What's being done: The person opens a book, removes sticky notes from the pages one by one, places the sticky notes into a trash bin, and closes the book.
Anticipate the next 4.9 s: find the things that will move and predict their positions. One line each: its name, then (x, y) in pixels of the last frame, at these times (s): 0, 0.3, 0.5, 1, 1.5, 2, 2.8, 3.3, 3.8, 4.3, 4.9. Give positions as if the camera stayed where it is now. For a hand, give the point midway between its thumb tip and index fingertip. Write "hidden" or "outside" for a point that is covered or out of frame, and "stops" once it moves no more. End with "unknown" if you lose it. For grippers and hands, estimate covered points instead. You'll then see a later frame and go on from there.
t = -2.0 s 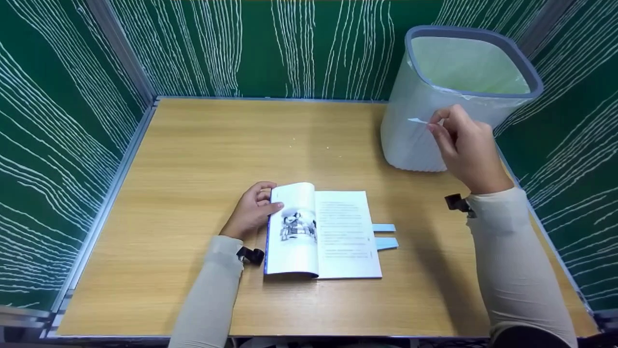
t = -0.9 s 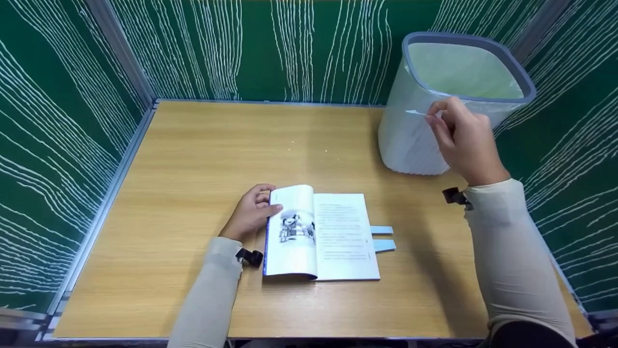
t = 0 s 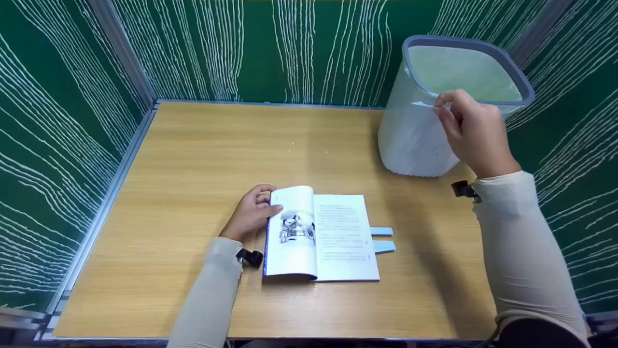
light blue sticky tab: (422, 104) (429, 94) (431, 90) (432, 88) (429, 90) stops
right hand: (448, 105) (456, 94) (457, 89) (459, 86) (455, 88) (454, 88) (451, 90) (456, 97) (436, 132) (403, 187) (390, 216)

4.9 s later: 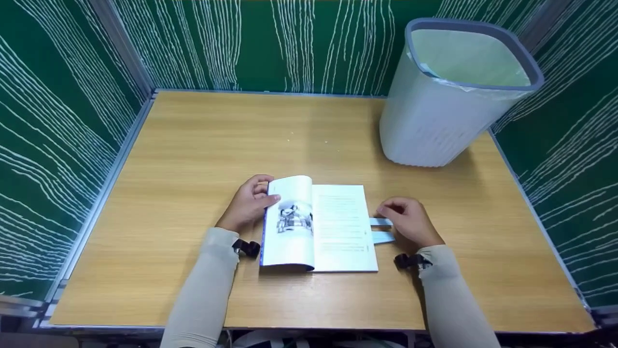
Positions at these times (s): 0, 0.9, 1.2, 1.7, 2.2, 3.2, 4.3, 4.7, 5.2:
yellow sticky note: hidden hidden hidden hidden (341, 230) (341, 230) (335, 231) (335, 226) (331, 217)
light blue sticky tab: (380, 221) (377, 224) (377, 223) (378, 221) (363, 219) (378, 221) stops
right hand: (390, 207) (386, 216) (386, 216) (388, 214) (360, 215) (326, 236) (346, 229) (345, 223) (344, 215)

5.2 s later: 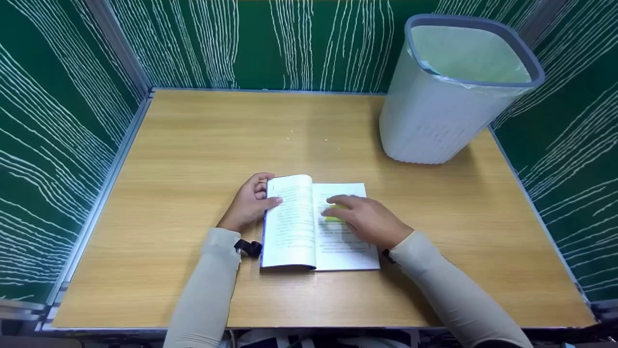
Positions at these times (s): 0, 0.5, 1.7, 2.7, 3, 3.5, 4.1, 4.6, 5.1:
yellow sticky note: (333, 217) (338, 214) (361, 195) (360, 158) (361, 150) (375, 127) (388, 98) (403, 83) (414, 77)
right hand: (345, 214) (349, 211) (369, 192) (383, 158) (385, 150) (398, 126) (411, 95) (425, 80) (437, 75)

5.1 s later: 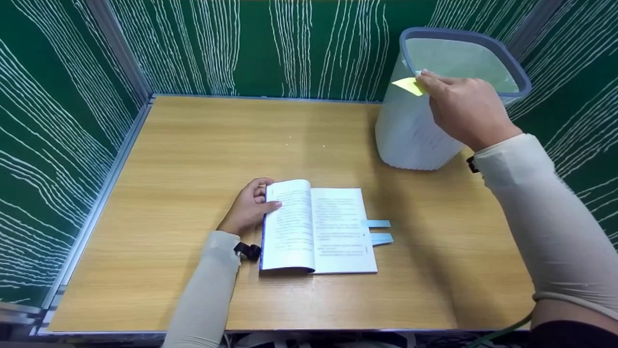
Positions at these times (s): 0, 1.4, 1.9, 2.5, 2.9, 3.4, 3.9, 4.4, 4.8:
yellow sticky note: (409, 85) (432, 80) (437, 81) (447, 80) (449, 80) hidden hidden hidden hidden
right hand: (431, 83) (454, 80) (459, 79) (471, 71) (474, 69) (477, 67) (477, 67) (475, 73) (468, 87)

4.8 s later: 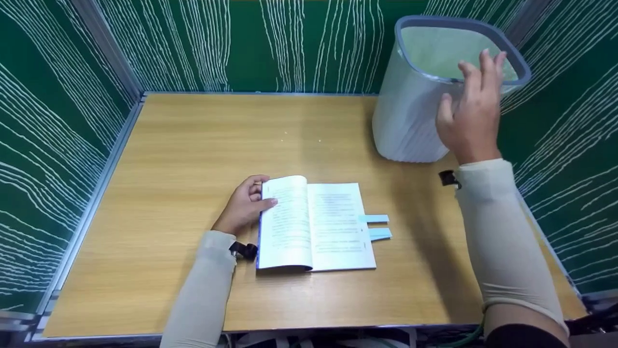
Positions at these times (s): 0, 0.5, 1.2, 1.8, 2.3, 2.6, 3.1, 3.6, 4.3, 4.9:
right hand: (465, 75) (430, 122) (399, 179) (382, 205) (379, 213) (379, 215) (380, 218) (383, 214) (390, 214) (393, 211)

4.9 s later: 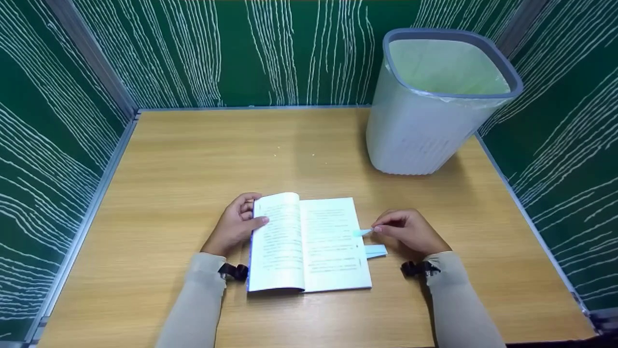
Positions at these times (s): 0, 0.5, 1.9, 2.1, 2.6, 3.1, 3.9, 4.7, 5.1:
light blue sticky tab: (364, 232) (364, 231) (366, 228) (367, 225) (367, 217) (373, 197) (389, 158) (394, 121) (401, 105)
right hand: (387, 227) (387, 225) (387, 222) (389, 221) (390, 213) (401, 194) (423, 158) (428, 122) (436, 104)

